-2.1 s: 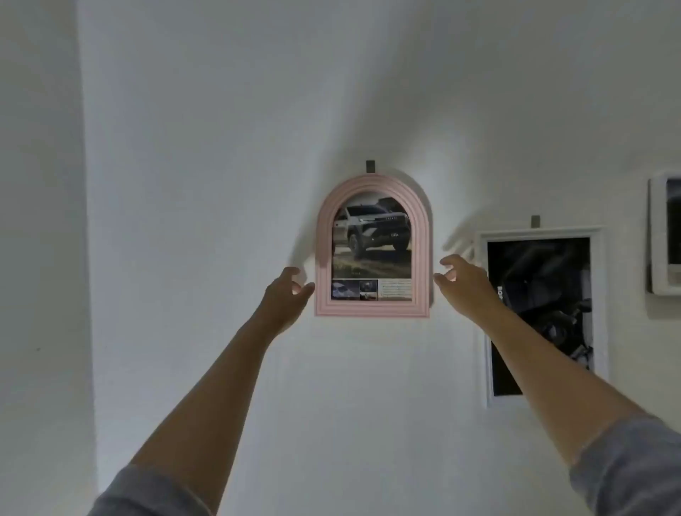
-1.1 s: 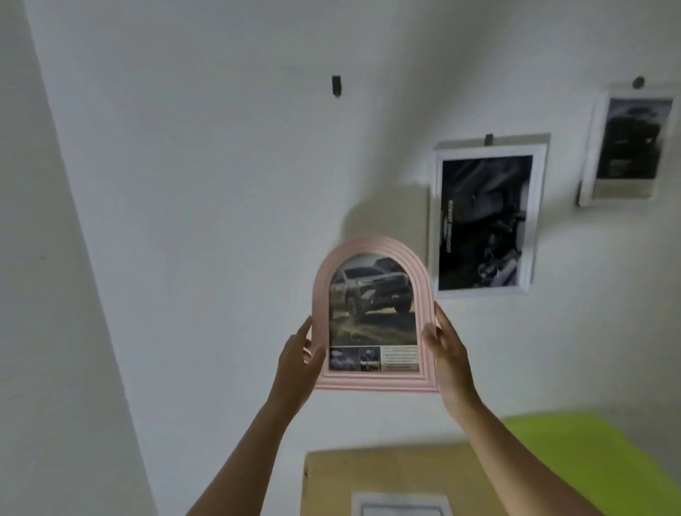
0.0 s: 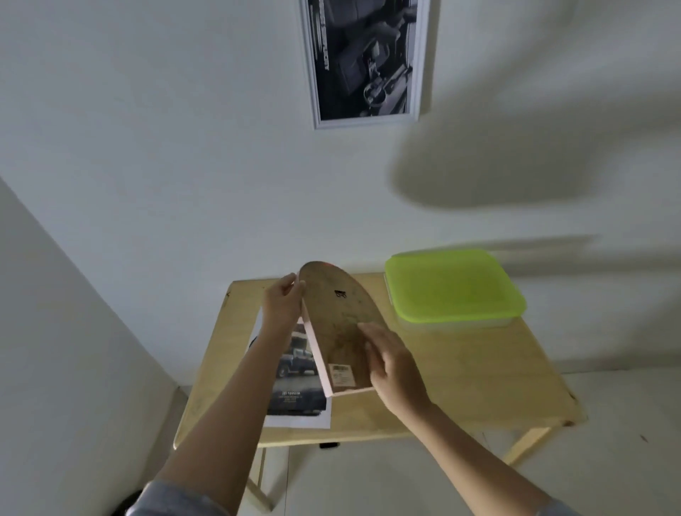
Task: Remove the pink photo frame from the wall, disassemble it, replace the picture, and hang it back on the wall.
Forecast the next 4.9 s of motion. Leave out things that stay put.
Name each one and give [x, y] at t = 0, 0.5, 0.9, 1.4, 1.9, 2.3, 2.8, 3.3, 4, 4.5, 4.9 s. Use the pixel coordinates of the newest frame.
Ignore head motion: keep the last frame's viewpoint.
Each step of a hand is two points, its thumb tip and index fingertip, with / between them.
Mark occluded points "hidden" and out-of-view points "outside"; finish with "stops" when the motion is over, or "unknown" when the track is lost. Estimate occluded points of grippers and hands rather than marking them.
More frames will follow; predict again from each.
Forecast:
pink arched photo frame: [340, 331] [356, 378] [379, 381] [368, 379] [358, 377] stops
brown arched backing board: [344, 330] [357, 380] [380, 384] [369, 384] [367, 381] [366, 384] [366, 387] [375, 386] [386, 407] [436, 402] [437, 402]
left hand: [301, 285]/[311, 292] [312, 338]/[318, 330] [348, 372]/[335, 354] [344, 375]/[327, 354] [354, 411]/[320, 370] [358, 449]/[320, 377] [357, 450]/[317, 380] [358, 443]/[311, 376] [357, 446]/[313, 379] stops
right hand: [369, 344]/[360, 324] [404, 369]/[404, 357] [424, 374]/[425, 363] [411, 381]/[413, 367] [371, 339]/[369, 328] [359, 341]/[361, 332] [348, 339]/[361, 332] [378, 338]/[378, 328] [414, 373]/[427, 365] [472, 374]/[485, 373] [464, 383]/[482, 376]

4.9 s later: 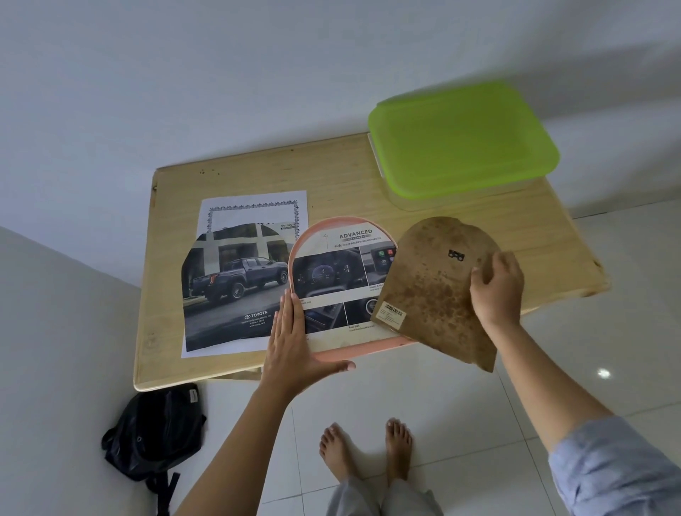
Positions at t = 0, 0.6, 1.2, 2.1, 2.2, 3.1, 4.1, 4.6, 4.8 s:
brown arched backing board: [445, 291] [476, 279] [478, 273] [461, 272] stops
arched silver truck picture with dashboard print on reverse: [348, 286] [348, 286] [348, 286] [349, 281] [348, 282] [379, 284] [543, 269] [565, 262] [567, 254]
right hand: [478, 266]/[497, 254] [438, 288]/[446, 258] [430, 282]/[450, 252] [358, 296]/[387, 259] [356, 295]/[387, 256] [412, 295]/[421, 260] [492, 285]/[506, 264] [490, 278]/[516, 262] [491, 280]/[518, 255]

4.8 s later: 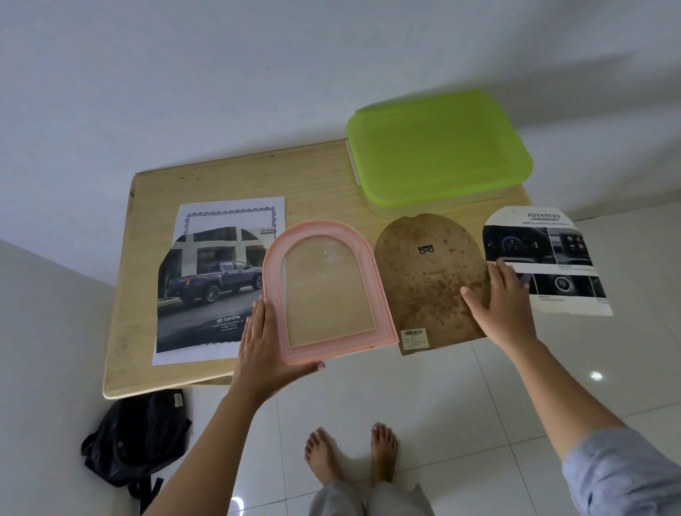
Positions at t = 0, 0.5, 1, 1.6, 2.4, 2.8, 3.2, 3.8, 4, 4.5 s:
arched dark Toyota pickup picture: [210, 287] [210, 287] [210, 287] [210, 287] [201, 286] [171, 262] [187, 220] [303, 214] [292, 231] [306, 281]
left hand: [327, 365]/[269, 293] [328, 366]/[271, 290] [328, 369]/[270, 294] [221, 320]/[194, 290] [171, 317]/[147, 290] [157, 291]/[121, 273] [226, 269]/[200, 229] [288, 277]/[288, 239] [267, 261]/[263, 224] [246, 299]/[242, 277]
right hand: [464, 288]/[491, 263] [459, 293]/[485, 265] [461, 292]/[485, 267] [315, 258]/[315, 235] [227, 237]/[222, 226] [192, 212]/[187, 193] [243, 183]/[241, 161] [312, 177]/[319, 157] [294, 207]/[299, 177] [344, 281]/[355, 256]

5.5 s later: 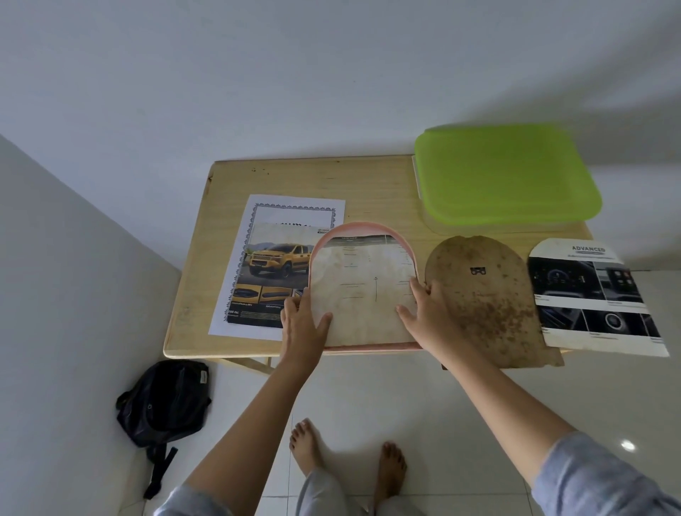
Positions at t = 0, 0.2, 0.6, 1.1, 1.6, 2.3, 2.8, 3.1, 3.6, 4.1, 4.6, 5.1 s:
brown arched backing board: [487, 302] [487, 302] [487, 302] [487, 302] [487, 302] [474, 307] [450, 310] [377, 304] [345, 288] [341, 286] stops
arched dark Toyota pickup picture: [364, 290] [353, 284] [344, 283] [343, 284] [343, 284] [343, 284] [343, 284] [343, 284] hidden hidden hidden hidden
left hand: [328, 310]/[306, 285] [318, 304]/[298, 281] [311, 303]/[289, 283] [468, 323]/[445, 295] [456, 315]/[424, 283] [446, 294]/[419, 269] [414, 281]/[399, 259] [335, 277]/[318, 262] [310, 278]/[291, 257] [317, 293]/[287, 263] [316, 294]/[287, 269] [327, 321]/[284, 282]
right hand: [397, 301]/[412, 273] [386, 293]/[401, 266] [385, 298]/[393, 268] [483, 319]/[489, 292] [472, 316]/[481, 290] [506, 304]/[528, 290] [491, 302]/[511, 289] [414, 285]/[427, 268] [384, 277]/[395, 260] [372, 282]/[393, 256] [369, 296]/[391, 264] [362, 315]/[391, 279]

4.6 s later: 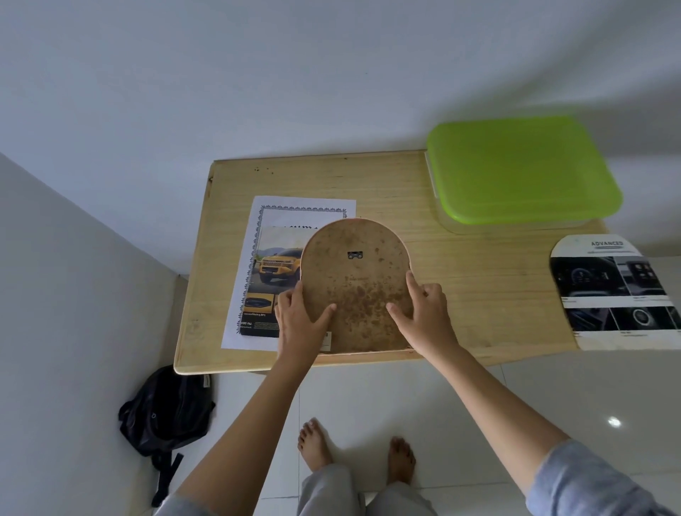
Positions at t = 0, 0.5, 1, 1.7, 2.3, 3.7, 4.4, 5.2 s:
pink arched photo frame: [358, 287] [358, 287] [358, 287] [358, 287] [358, 287] [358, 289] [377, 237] [294, 188]
brown arched backing board: [358, 287] [357, 289] [357, 288] [358, 286] [358, 286] [358, 289] [378, 237] hidden
left hand: [334, 302]/[301, 276] [347, 330]/[299, 290] [327, 337]/[299, 297] [353, 336]/[320, 274] [344, 263]/[332, 234] [343, 307]/[314, 281] [394, 178]/[367, 144] [214, 160]/[188, 139]
right hand: [389, 302]/[409, 267] [383, 323]/[410, 283] [386, 331]/[401, 295] [352, 341]/[376, 280] [362, 261]/[371, 232] [392, 306]/[398, 282] [418, 235]/[425, 202] [315, 254]/[298, 226]

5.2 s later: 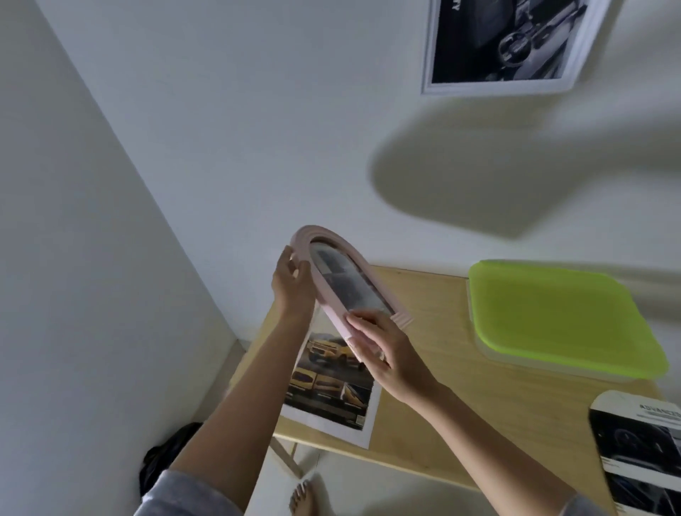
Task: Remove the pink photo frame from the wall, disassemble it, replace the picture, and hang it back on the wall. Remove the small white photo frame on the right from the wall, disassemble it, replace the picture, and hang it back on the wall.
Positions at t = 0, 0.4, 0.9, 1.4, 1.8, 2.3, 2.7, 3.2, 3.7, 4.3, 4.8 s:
pink arched photo frame: [347, 287] [294, 205] outside outside outside outside outside outside outside outside hidden
arched dark Toyota pickup picture: [348, 280] [293, 202] outside outside outside outside outside outside outside outside hidden
left hand: [301, 260]/[289, 244] [238, 170]/[242, 164] outside outside outside outside outside outside outside outside outside
right hand: [350, 335]/[343, 314] [339, 209]/[349, 183] [350, 5]/outside outside outside outside outside outside outside outside outside

